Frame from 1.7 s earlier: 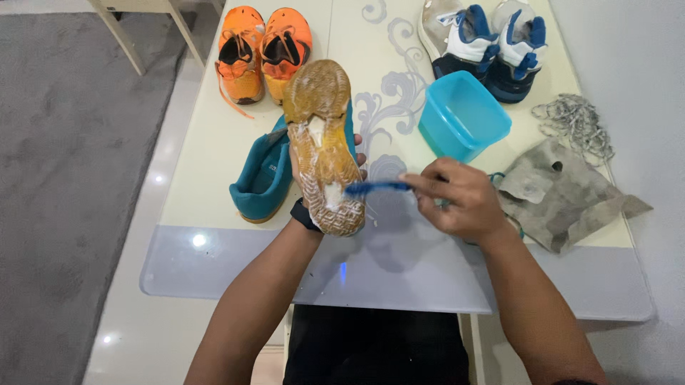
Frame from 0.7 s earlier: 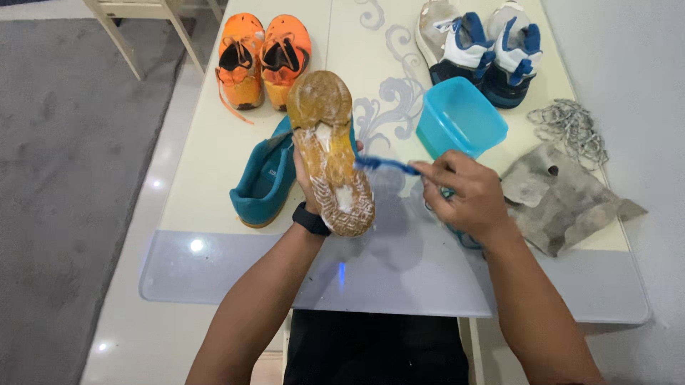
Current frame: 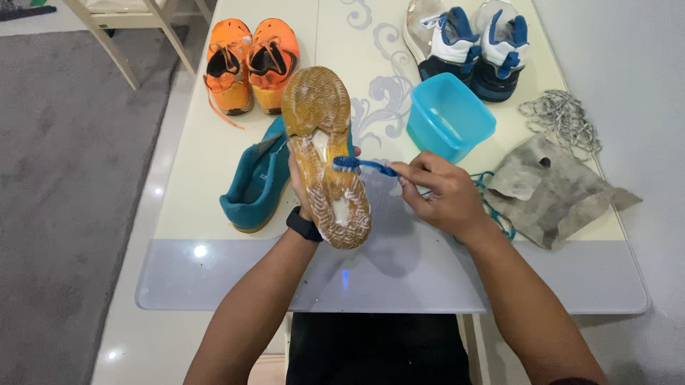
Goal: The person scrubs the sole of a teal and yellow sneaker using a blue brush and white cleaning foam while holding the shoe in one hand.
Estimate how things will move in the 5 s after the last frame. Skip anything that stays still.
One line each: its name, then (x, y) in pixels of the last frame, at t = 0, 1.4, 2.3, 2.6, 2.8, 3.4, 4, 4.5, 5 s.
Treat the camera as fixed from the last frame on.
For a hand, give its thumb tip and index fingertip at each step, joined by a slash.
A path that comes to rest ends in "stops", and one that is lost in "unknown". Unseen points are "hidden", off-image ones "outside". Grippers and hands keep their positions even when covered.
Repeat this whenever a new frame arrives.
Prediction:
teal sneaker with yellow sole: (324, 157) (332, 165) (332, 166) (330, 168) (331, 164) (345, 168) (360, 174) (365, 176) (366, 176)
blue toothbrush: (377, 167) (383, 155) (396, 144) (399, 144) (394, 146) (394, 146) (393, 146) (385, 155) (387, 153)
left hand: (305, 144)/(352, 141) (300, 155)/(360, 147) (324, 162)/(372, 163) (323, 166)/(372, 166) (313, 166)/(371, 165) (324, 145)/(374, 153) (329, 152)/(383, 165) (334, 151)/(379, 161) (339, 156)/(378, 157)
right hand: (404, 179)/(389, 171) (408, 171)/(394, 160) (424, 160)/(410, 146) (429, 160)/(413, 148) (425, 161)/(410, 149) (422, 162)/(409, 152) (419, 162)/(405, 150) (414, 168)/(400, 156) (415, 166)/(400, 154)

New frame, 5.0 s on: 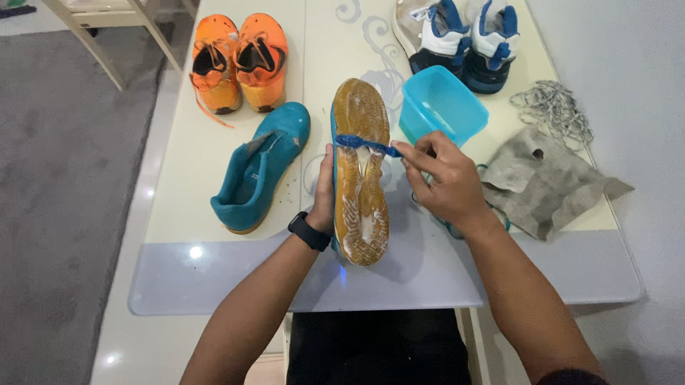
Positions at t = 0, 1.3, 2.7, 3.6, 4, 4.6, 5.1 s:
teal sneaker with yellow sole: (360, 171) (339, 159) stops
blue toothbrush: (380, 148) (366, 165) (367, 165) (370, 165) (362, 178) (372, 160) (369, 165)
left hand: (331, 152)/(371, 151) (302, 139)/(353, 138) (296, 145)/(334, 133) (293, 145)/(342, 134) (297, 143)/(348, 140) (299, 139)/(345, 135) (313, 133)/(355, 134)
right hand: (409, 160)/(394, 148) (395, 176)/(378, 166) (392, 175)/(376, 167) (393, 177)/(378, 169) (388, 184)/(374, 178) (395, 173)/(385, 168) (394, 177)/(380, 167)

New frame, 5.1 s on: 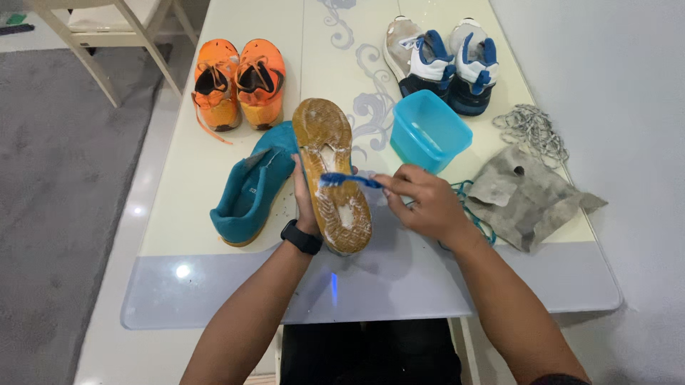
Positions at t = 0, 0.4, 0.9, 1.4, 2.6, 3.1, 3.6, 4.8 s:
blue toothbrush: (364, 181) (370, 172) (362, 178) (369, 167) (365, 173) (360, 180) (362, 184) (371, 168)
left hand: (310, 151)/(350, 152) (298, 156)/(335, 146) (294, 159)/(335, 153) (319, 156)/(334, 152) unknown
right hand: (387, 192)/(374, 183) (394, 185)/(380, 176) (383, 189)/(372, 185) (391, 183)/(379, 169) (388, 184)/(373, 174) (381, 191)/(367, 180) (386, 192)/(368, 184) (394, 179)/(381, 169)

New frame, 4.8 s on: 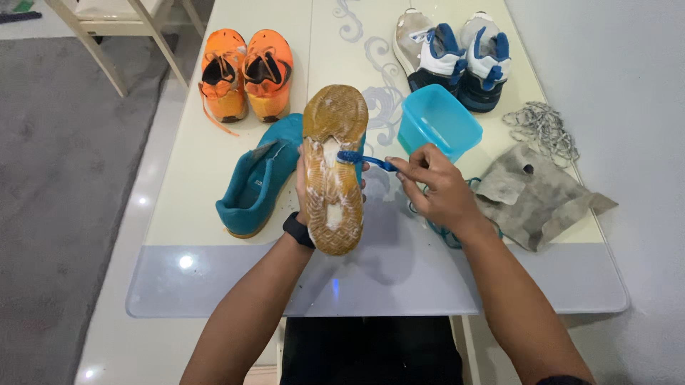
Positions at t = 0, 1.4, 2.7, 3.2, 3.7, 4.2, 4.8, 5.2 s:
teal sneaker with yellow sole: (334, 170) (343, 169) (330, 167) (324, 170) (317, 172) stops
blue toothbrush: (379, 163) (380, 154) (374, 173) (373, 168) (367, 172) (359, 199) (369, 197) (376, 188)
left hand: (298, 153)/(357, 154) (310, 154)/(350, 154) (311, 144)/(357, 150) (293, 164)/(360, 161) (322, 160)/(356, 152) (309, 159)/(349, 150) (288, 175)/(335, 151) (289, 156)/(335, 145)
right hand: (402, 175)/(389, 163) (407, 171)/(391, 157) (397, 183)/(382, 172) (399, 185)/(384, 173) (394, 187)/(377, 174) (385, 207)/(368, 196) (397, 199)/(377, 192) (401, 189)/(390, 187)

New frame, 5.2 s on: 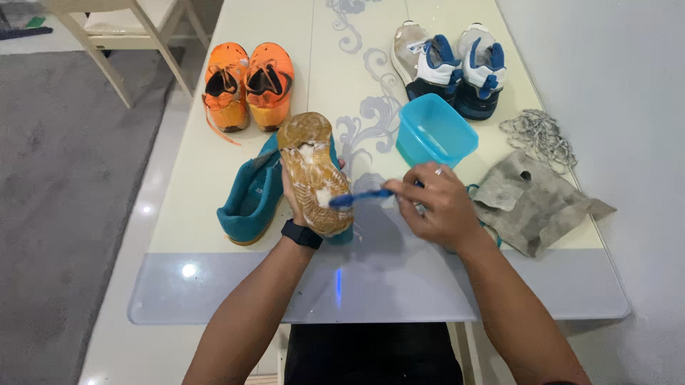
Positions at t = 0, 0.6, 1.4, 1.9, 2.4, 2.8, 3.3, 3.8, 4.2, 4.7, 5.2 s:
teal sneaker with yellow sole: (316, 176) (332, 179) (332, 179) (330, 182) (332, 185) (335, 184) (338, 182) (337, 182) (335, 181) (333, 178) (329, 178)
blue toothbrush: (372, 195) (375, 227) (388, 212) (381, 223) (386, 208) (390, 206) (381, 220) (391, 203) (384, 223) (384, 224) (391, 210)
left hand: (289, 164)/(334, 153) (296, 166)/(343, 159) (297, 163)/(346, 159) (297, 168)/(346, 161) (300, 166)/(353, 163) (302, 165)/(349, 159) (306, 165)/(351, 164) (306, 166)/(349, 164) (301, 165)/(344, 161) (300, 158)/(329, 151) (299, 158)/(325, 148)
right hand: (397, 196)/(386, 194) (378, 220)/(405, 220) (392, 207)/(421, 208) (382, 217)/(409, 212) (387, 205)/(414, 201) (389, 203)/(419, 201) (377, 217)/(409, 212) (391, 198)/(420, 199) (380, 220)/(412, 209) (385, 219)/(412, 204) (392, 204)/(417, 194)

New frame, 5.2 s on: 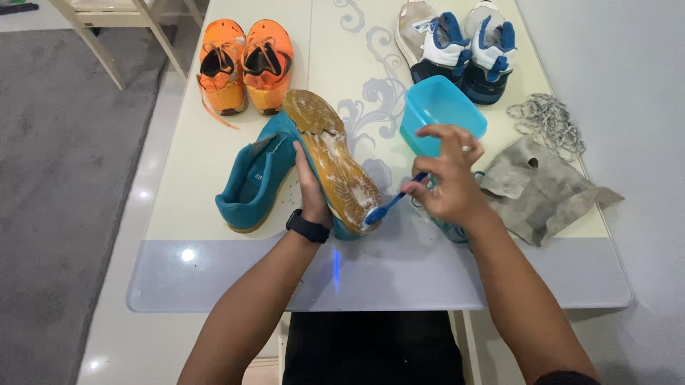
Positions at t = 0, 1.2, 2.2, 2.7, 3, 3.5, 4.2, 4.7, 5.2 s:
teal sneaker with yellow sole: (332, 164) (329, 159) (332, 159) (331, 160) (333, 159) (337, 160) (343, 161) (348, 165) (355, 167)
blue toothbrush: (396, 198) (388, 206) (385, 205) (391, 196) (391, 193) (391, 194) (395, 188) (392, 190) (404, 179)
left hand: (301, 143)/(327, 132) (297, 150)/(324, 133) (304, 152)/(329, 140) (300, 158)/(331, 135) (302, 157)/(331, 134) (308, 159)/(335, 135) (314, 158)/(335, 135) (313, 160)/(355, 149) (323, 161)/(366, 152)
right hand: (398, 191)/(423, 181) (390, 204)/(417, 192) (384, 202)/(414, 191) (392, 193)/(421, 185) (393, 189)/(423, 184) (393, 190)/(424, 185) (397, 184)/(429, 183) (396, 184)/(428, 184) (406, 177)/(439, 174)

